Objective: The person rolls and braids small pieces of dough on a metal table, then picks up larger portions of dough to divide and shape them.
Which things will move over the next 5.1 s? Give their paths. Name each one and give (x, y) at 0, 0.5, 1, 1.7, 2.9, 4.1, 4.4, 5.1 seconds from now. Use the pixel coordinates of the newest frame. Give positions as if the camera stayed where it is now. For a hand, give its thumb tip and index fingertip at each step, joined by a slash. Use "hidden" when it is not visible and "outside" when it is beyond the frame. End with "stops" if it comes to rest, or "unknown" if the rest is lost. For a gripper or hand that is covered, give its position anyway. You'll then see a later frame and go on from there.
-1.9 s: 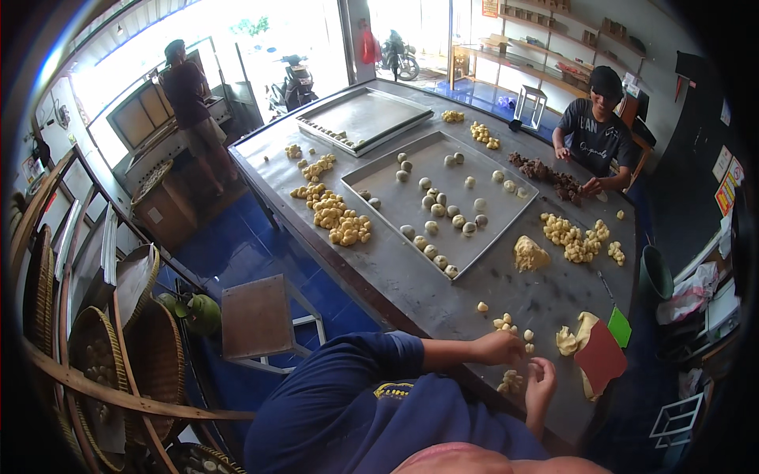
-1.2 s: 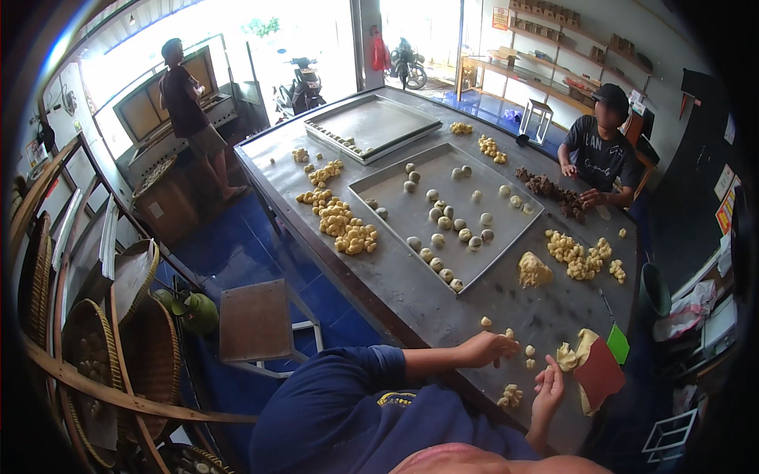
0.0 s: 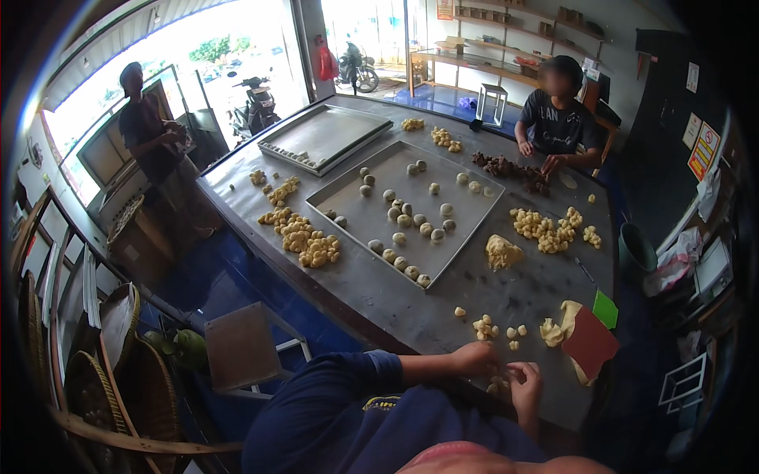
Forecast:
left hand: (491, 371)/(496, 369) (474, 349)/(482, 347) (486, 356)/(492, 352) (492, 386)/(497, 377) (480, 356)/(493, 350) (478, 373)/(490, 369) (479, 359)/(483, 356) (487, 346)/(494, 331)
right hand: (511, 371)/(515, 365) (518, 362)/(519, 352) (529, 364)/(527, 360) (503, 387)/(511, 382) (529, 356)/(526, 353) (514, 386)/(515, 379) (509, 385)/(511, 378) (517, 376)/(533, 352)

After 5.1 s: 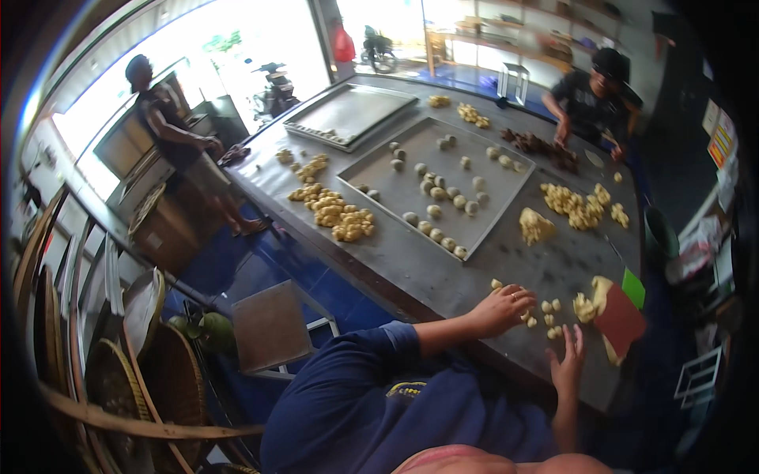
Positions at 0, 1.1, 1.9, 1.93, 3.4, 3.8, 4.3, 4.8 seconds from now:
handful of small dough balls: (530, 314) (512, 303) (515, 289) (518, 286) hidden hidden hidden hidden
left hand: (521, 320)/(529, 305) (438, 289)/(442, 268) (430, 288)/(434, 273) (430, 288)/(434, 273) (433, 294)/(439, 278) (431, 291)/(436, 275) (426, 283)/(431, 268) (432, 286)/(438, 271)
right hand: (549, 353)/(565, 328) (512, 284)/(508, 276) (511, 283)/(511, 282) (520, 275)/(516, 277) (499, 31)/outside (524, 162)/(515, 132) (599, 334)/(622, 293) (569, 309)/(571, 298)

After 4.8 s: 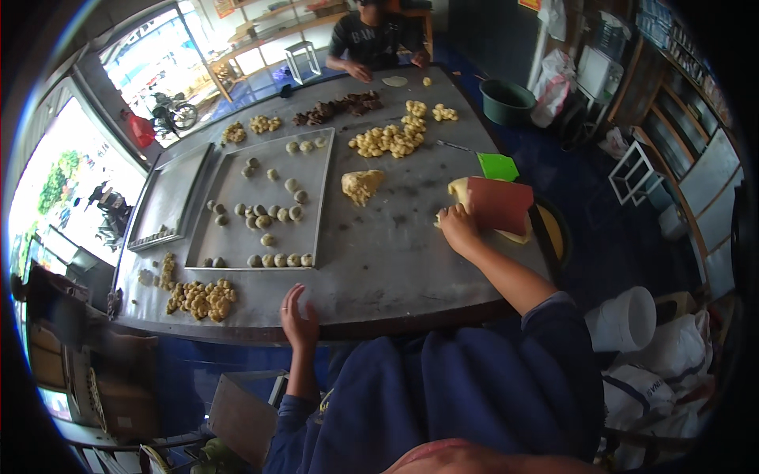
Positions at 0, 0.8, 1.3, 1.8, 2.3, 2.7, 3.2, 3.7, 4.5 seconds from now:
hand-sized piece of yellow dough: (442, 219) (398, 258) (388, 275) (397, 259) (364, 267) (401, 292) (400, 251) (394, 303) (408, 291)
left hand: (310, 303)/(304, 289) (370, 265)/(376, 224) (385, 275)/(367, 234) (410, 261)/(382, 231) (345, 240)/(352, 242) (384, 294)/(380, 269) (391, 243)/(377, 218) (413, 306)/(401, 272) (373, 309)/(380, 290)
right hand: (446, 227)/(442, 217) (412, 198)/(399, 170) (396, 245)/(389, 196) (400, 233)/(389, 196) (384, 288)/(382, 279) (425, 297)/(415, 277) (404, 231)/(403, 206) (409, 310)/(407, 280) (440, 295)/(430, 275)

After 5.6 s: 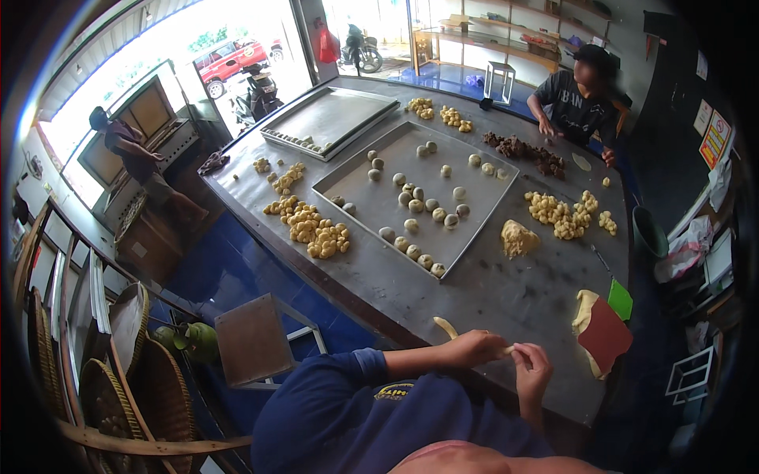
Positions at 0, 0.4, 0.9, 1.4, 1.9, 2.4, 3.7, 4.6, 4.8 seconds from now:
left hand: (499, 355)/(505, 344) (499, 350)/(508, 336) (494, 335)/(494, 327) (490, 340)/(500, 324) (495, 339)/(498, 331) (479, 335)/(487, 323) (486, 345)/(497, 334) (480, 343)/(491, 330) (487, 351)/(503, 338)
right hand: (515, 356)/(520, 343) (503, 354)/(506, 346) (512, 350)/(515, 344) (501, 350)/(506, 335) (504, 350)/(506, 345) (511, 353)/(516, 343) (498, 358)/(504, 346) (498, 367)/(505, 349) (492, 362)/(498, 345)

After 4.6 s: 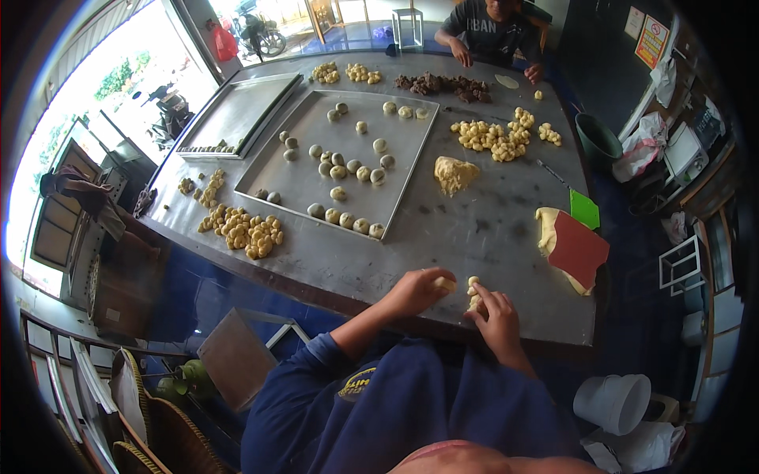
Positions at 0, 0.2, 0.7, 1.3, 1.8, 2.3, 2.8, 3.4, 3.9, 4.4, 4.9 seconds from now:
hand-sized piece of yellow dough: (442, 283) (449, 295) (429, 272) (453, 302) (429, 273) (450, 291) (447, 286) (441, 290) (436, 286) (435, 290) (459, 300)
left hand: (444, 294)/(452, 277) (454, 299)/(466, 281) (446, 279)/(442, 273) (456, 302)/(468, 284) (441, 278)/(439, 273) (447, 293)/(457, 283) (451, 289)/(456, 283) (437, 298)/(443, 280) (442, 289)/(444, 282) (434, 298)/(443, 282) (459, 300)/(462, 292)
right hand: (472, 311)/(473, 292) (463, 310)/(463, 291) (477, 305)/(478, 303) (465, 314)/(469, 300) (480, 319)/(480, 316) (472, 327)/(474, 313) (478, 299)/(476, 296) (478, 289)/(479, 274) (478, 296)/(474, 293) (479, 295)/(480, 284) (468, 306)/(469, 301)

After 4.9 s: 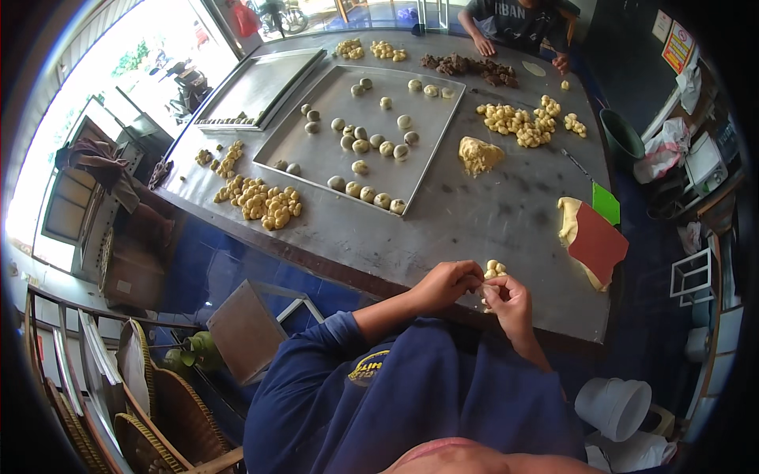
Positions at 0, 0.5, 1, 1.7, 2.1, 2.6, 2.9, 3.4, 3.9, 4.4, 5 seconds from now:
hand-sized piece of yellow dough: (477, 282) (443, 264) (473, 290) hidden hidden hidden hidden hidden hidden hidden hidden
left hand: (477, 282)/(480, 275) (448, 270)/(448, 257) (478, 291)/(487, 272) (458, 278)/(461, 268) (471, 283)/(468, 253) (411, 267)/(413, 252) (412, 268)/(415, 259) (415, 264)/(420, 257) (478, 264)/(489, 252) (480, 270)/(485, 263) (462, 259)/(465, 258)
right hand: (485, 289)/(487, 284) (509, 289)/(508, 277) (480, 296)/(484, 283) (499, 296)/(504, 289) (493, 277)/(495, 267) (503, 179)/(499, 168) (486, 172)/(486, 170) (499, 228)/(499, 228) (497, 266)/(498, 261) (497, 283)/(498, 278) (493, 293)/(496, 291)

